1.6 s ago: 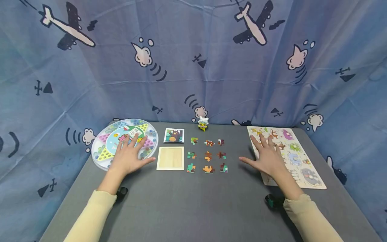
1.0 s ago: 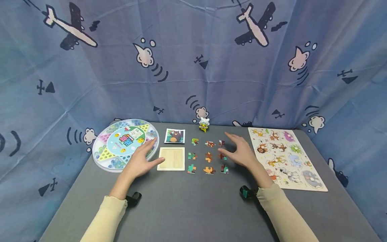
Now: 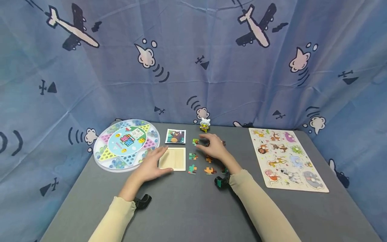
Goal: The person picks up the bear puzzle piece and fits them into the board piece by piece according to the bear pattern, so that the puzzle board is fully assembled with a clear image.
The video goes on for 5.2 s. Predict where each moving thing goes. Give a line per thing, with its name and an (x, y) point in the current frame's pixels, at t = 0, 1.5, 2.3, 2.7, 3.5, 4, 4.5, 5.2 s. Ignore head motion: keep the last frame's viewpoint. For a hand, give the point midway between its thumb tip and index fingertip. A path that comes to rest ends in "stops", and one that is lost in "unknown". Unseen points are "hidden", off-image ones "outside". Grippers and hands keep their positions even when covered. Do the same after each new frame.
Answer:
light green corner puzzle piece: (195, 141) (195, 143) (190, 141) (176, 147) (167, 152) stops
right hand: (204, 141) (203, 142) (198, 141) (184, 146) (175, 151) (174, 152) (174, 151) (176, 149)

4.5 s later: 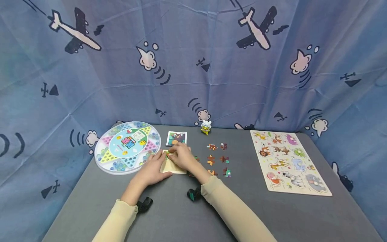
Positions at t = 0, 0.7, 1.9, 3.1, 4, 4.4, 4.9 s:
brown bear face puzzle piece: (212, 147) (212, 147) (212, 147) (212, 146) (213, 146) (211, 143) (198, 140)
right hand: (175, 153) (176, 151) (219, 142) (220, 146) (220, 146) (220, 143) (207, 141)

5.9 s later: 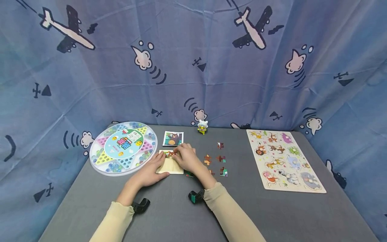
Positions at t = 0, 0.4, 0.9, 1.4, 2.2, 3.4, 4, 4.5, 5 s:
right hand: (179, 154) (179, 154) (180, 151) (179, 151) (203, 138) (231, 143) (229, 143) stops

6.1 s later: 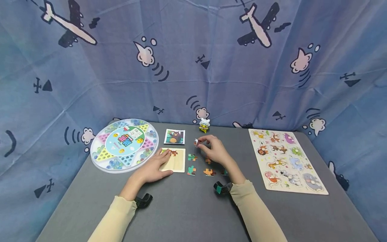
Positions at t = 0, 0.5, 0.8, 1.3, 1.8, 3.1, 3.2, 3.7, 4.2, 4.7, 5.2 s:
dark purple corner puzzle piece: (198, 142) (182, 151) (181, 152) stops
right hand: (205, 143) (187, 150) (186, 153) stops

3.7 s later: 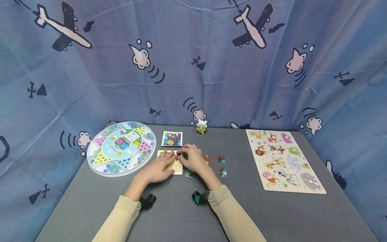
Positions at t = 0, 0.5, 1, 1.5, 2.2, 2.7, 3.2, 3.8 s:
left hand: (182, 162) (173, 162) (171, 163) stops
right hand: (183, 155) (183, 155) (183, 155) (185, 155) (198, 150) (198, 157) stops

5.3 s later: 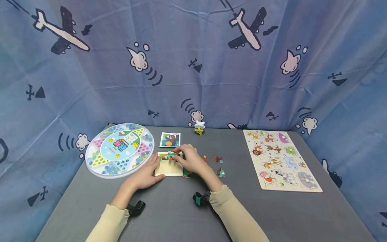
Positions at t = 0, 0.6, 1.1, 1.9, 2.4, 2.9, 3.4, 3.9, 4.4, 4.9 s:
teal and brown edge puzzle piece: (171, 155) (163, 162) stops
right hand: (180, 155) (171, 163) (169, 162) (170, 162) (170, 163) (170, 162) (177, 156) (208, 149) (214, 156) (213, 160)

